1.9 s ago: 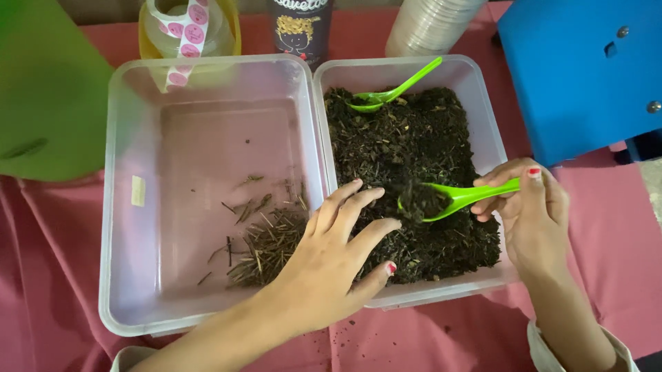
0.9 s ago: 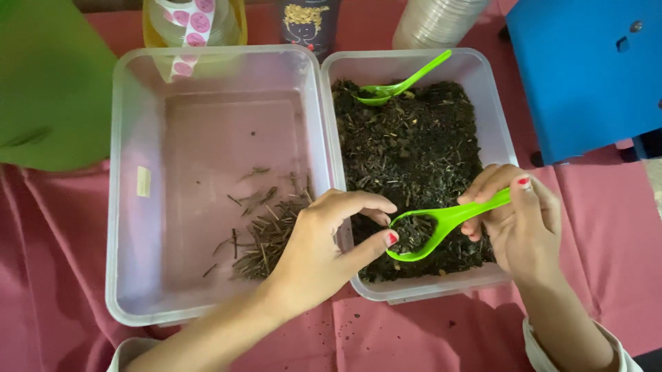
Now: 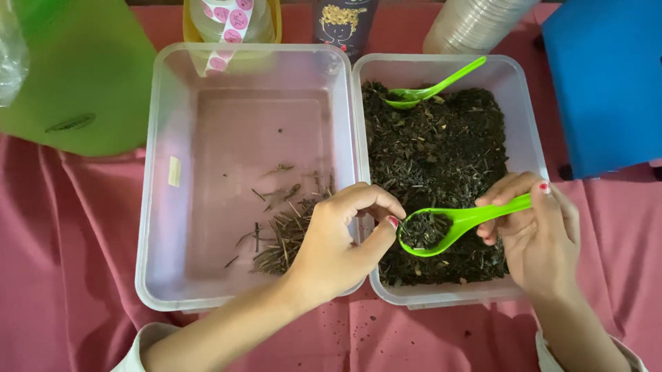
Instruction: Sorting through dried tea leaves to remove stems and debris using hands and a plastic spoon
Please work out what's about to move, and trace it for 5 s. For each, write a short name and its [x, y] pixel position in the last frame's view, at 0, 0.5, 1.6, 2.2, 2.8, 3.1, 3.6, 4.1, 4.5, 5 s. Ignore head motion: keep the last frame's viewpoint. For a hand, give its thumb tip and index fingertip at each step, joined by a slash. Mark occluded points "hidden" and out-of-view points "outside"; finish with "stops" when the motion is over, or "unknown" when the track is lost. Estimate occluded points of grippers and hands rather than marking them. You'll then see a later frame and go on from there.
green plastic spoon: [463, 219] [463, 222] [465, 227] [468, 233] [460, 244] stops
small tea stem: [400, 220] [414, 217] hidden hidden hidden hidden hidden hidden hidden hidden
left hand: [389, 217]/[402, 219] [403, 222]/[411, 220] [383, 236]/[392, 209] [432, 284]/[445, 239] [411, 266]/[424, 258] [413, 265]/[418, 262] [401, 230]/[409, 230] [340, 209]/[339, 217] [354, 209]/[349, 208] [425, 302]/[434, 254]
right hand: [536, 183]/[496, 207] [537, 188]/[499, 213] [539, 192]/[501, 216] [539, 195]/[495, 219] [519, 199]/[479, 231] stops

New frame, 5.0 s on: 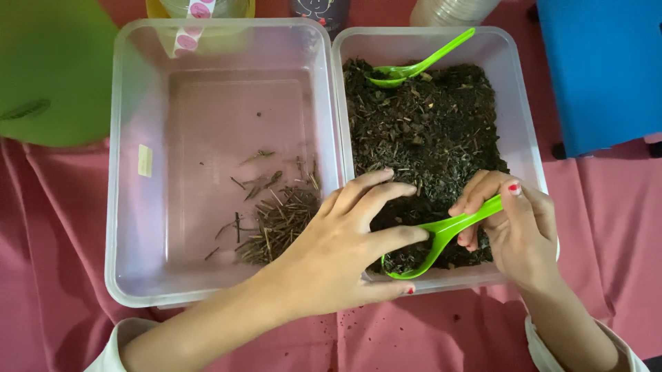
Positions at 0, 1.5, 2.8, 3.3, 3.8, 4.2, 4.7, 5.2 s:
green plastic spoon: [445, 229] [441, 225] [455, 205] [442, 236] [456, 171] [515, 163] [487, 187] [445, 218]
left hand: [410, 290]/[419, 240] [408, 233]/[411, 228] [323, 234]/[303, 219] [352, 221]/[388, 169] [356, 228]/[391, 183] [360, 227]/[387, 204] [363, 232]/[391, 217] [358, 233]/[372, 211]
right hand: [508, 183]/[467, 214] [501, 183]/[461, 213] [473, 288]/[466, 263] [498, 314]/[462, 281] [474, 190]/[468, 191] [534, 194]/[515, 187] [535, 196]/[537, 186] [467, 222]/[454, 217]

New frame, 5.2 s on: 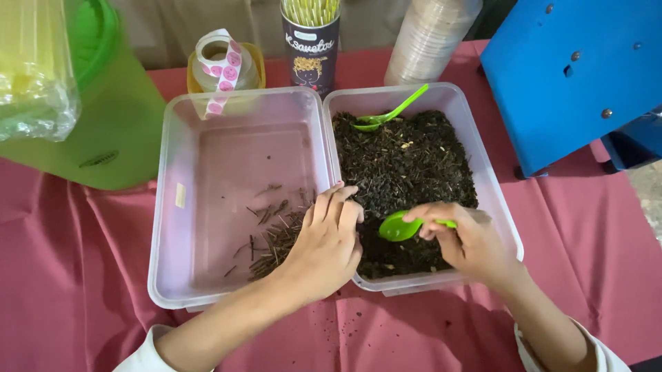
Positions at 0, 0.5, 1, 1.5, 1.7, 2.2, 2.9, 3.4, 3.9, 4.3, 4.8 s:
green plastic spoon: [416, 222] [456, 177] [456, 163] [435, 178] [418, 174] [399, 191] [412, 205] [419, 206] [432, 218] [416, 230] [419, 212]
left hand: [349, 242]/[358, 221] [348, 243]/[358, 216] [348, 240]/[361, 221] [354, 245]/[366, 217] [352, 244]/[368, 215] [351, 243]/[368, 212] [350, 246]/[363, 227] [356, 240]/[374, 223] [350, 249]/[369, 238] [354, 249]/[369, 244] [357, 242]/[369, 234]
right hand: [433, 224]/[423, 221] [469, 198]/[457, 197] [466, 197]/[450, 177] [456, 202]/[435, 200] [438, 190]/[419, 189] [417, 196]/[406, 199] [425, 184]/[413, 198] [431, 178]/[421, 198] [457, 272]/[452, 252] [433, 226]/[427, 233] [443, 184]/[429, 203]

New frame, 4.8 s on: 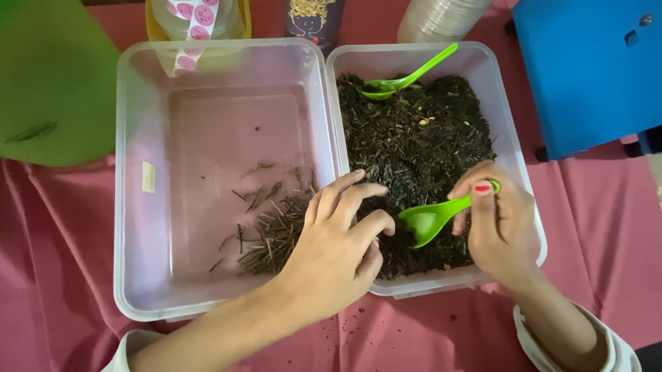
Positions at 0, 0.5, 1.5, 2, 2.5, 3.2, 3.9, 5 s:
green plastic spoon: [445, 211] [461, 210] [454, 221] [446, 223] stops
left hand: [370, 243]/[386, 235] [375, 240]/[386, 227] [398, 256]/[404, 246] [394, 253]/[394, 255] [395, 240]/[395, 244] [386, 242]/[390, 240] [388, 241]/[388, 239] [386, 241]/[387, 233]
right hand: [481, 181]/[456, 198] [522, 193]/[489, 199] [505, 177]/[477, 200] [488, 181]/[467, 204] [487, 184]/[467, 206] [484, 184]/[464, 206] stops

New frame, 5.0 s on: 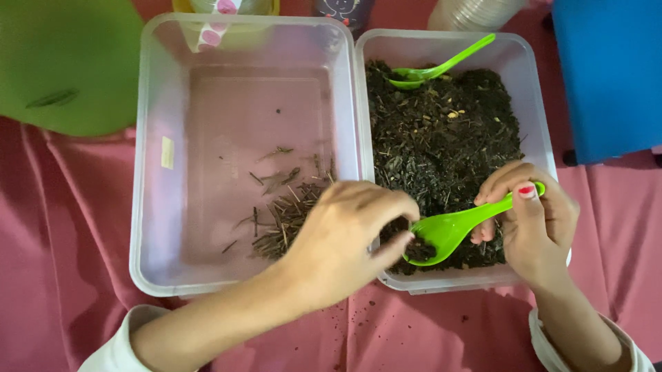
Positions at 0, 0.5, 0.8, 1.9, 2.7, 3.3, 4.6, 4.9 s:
green plastic spoon: [468, 219] [469, 217] [481, 202] [459, 192] [465, 194] [493, 189] [462, 237] [451, 208]
left hand: [408, 232]/[411, 224] [354, 220]/[341, 207] [389, 223]/[393, 205] [390, 235]/[405, 189] [394, 236]/[409, 189] [393, 238]/[415, 185] [369, 218]/[399, 190] [373, 220]/[402, 193]
right hand: [517, 181]/[489, 200] [524, 179]/[495, 198] [503, 237]/[491, 240] [477, 191]/[472, 199] [504, 165]/[480, 184] [556, 157]/[526, 176] [508, 276]/[489, 267] [486, 208]/[465, 218]

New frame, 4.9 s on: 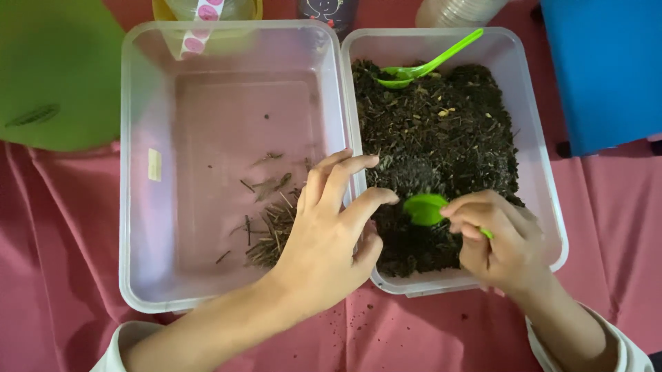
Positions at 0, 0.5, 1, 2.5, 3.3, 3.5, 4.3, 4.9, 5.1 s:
green plastic spoon: [443, 211] [458, 232] [434, 220] [415, 259] [415, 235] [453, 183] [459, 186] [437, 194] [424, 211]
left hand: [364, 227]/[391, 200] [366, 232]/[394, 202] [367, 230]/[393, 204] [363, 239]/[395, 205] [362, 238]/[396, 205] [365, 235]/[393, 205] [364, 236]/[396, 205] [372, 239]/[393, 209] [373, 235]/[394, 212]
right hand: [478, 210]/[457, 220] [531, 251]/[497, 242] [471, 223]/[450, 228] [450, 280]/[440, 287] [447, 249]/[439, 265] [483, 198]/[466, 210] [487, 199]/[475, 216] [450, 215]/[446, 223] [453, 218]/[433, 228]

